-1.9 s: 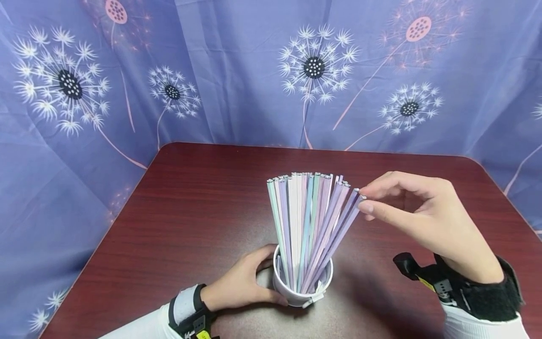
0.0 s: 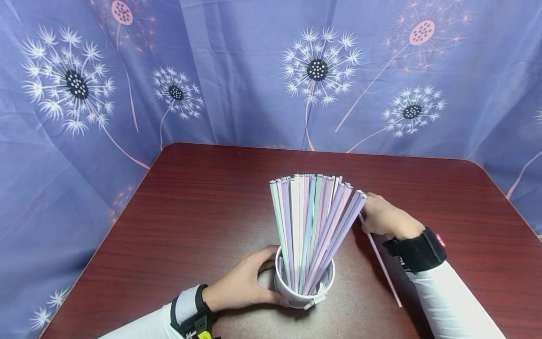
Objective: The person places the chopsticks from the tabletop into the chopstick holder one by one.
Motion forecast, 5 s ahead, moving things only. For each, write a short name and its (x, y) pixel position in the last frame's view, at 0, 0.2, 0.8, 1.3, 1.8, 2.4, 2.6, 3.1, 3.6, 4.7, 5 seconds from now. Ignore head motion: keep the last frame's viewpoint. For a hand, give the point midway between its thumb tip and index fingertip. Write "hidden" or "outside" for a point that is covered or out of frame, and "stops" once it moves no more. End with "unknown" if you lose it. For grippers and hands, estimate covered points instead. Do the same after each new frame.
pink chopstick: hidden (383, 253) (376, 242) (378, 243) (382, 227) (391, 212) (369, 218) (342, 241) (338, 235) stops

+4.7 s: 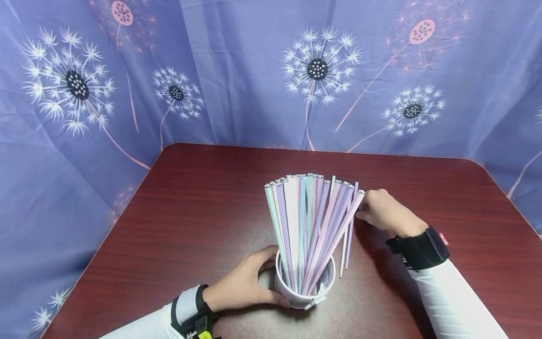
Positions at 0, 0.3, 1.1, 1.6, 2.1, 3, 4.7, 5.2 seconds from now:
purple chopstick: (351, 227) (357, 232) (386, 251) (368, 248) (385, 249) (355, 243) (344, 239) (344, 239)
right hand: (360, 212) (365, 214) (367, 214) (363, 217) (408, 226) (394, 202) unknown

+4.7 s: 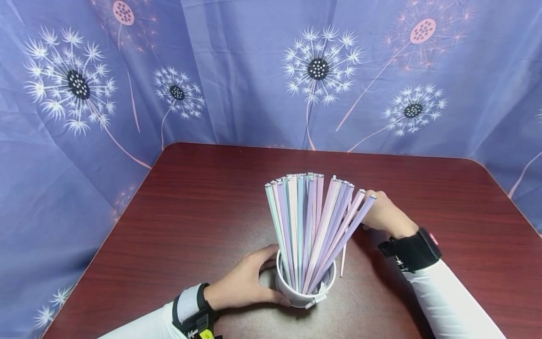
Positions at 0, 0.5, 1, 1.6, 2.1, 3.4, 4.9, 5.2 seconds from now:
pink chopstick: hidden hidden (360, 233) (375, 206) (390, 201) (341, 237) hidden hidden

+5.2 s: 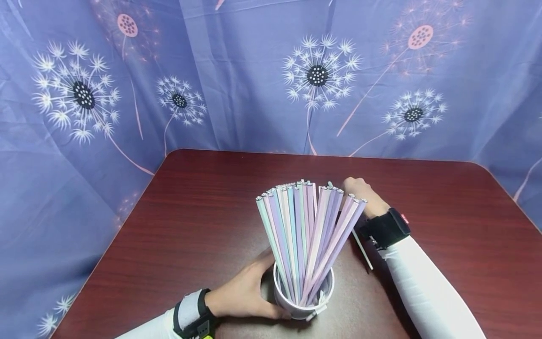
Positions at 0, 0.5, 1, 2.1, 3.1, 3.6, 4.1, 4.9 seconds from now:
mint green chopstick: (355, 235) (364, 194) (400, 173) (323, 231) stops
white chopstick: hidden hidden hidden hidden hidden hidden (345, 242) (358, 210)
white chopstick holder cup: (303, 294) (295, 275) stops
left hand: (296, 284) (291, 271) stops
right hand: (344, 201) (362, 173) (407, 158) (362, 183) (335, 177) unknown

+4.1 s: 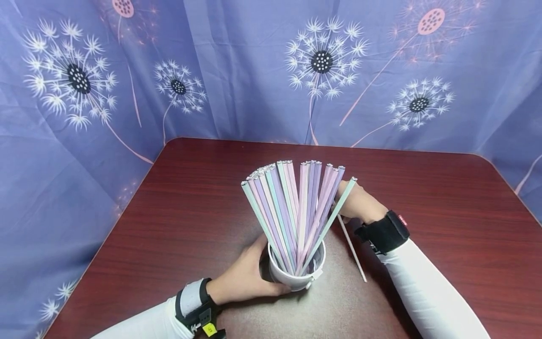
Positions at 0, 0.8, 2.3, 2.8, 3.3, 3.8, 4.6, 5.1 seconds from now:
white chopstick: (346, 234) (359, 202) (364, 210) (326, 218) stops
right hand: (338, 205) (357, 176) (391, 192) (386, 177) (343, 167) (312, 198) (344, 202) (348, 203)

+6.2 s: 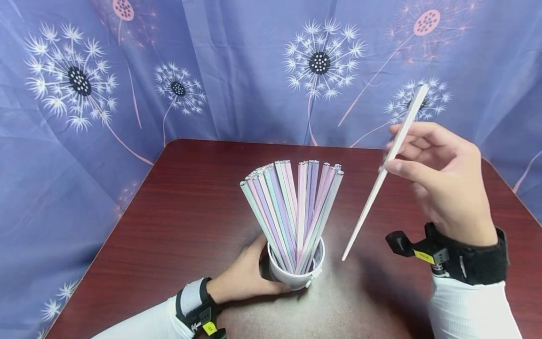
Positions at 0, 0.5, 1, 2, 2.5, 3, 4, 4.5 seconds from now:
white chopstick: (384, 173) (359, 185) (329, 224) stops
light blue chopstick: hidden hidden hidden hidden hidden (361, 228) (363, 190) (375, 180)
right hand: (391, 150) (372, 172) (368, 170) unknown

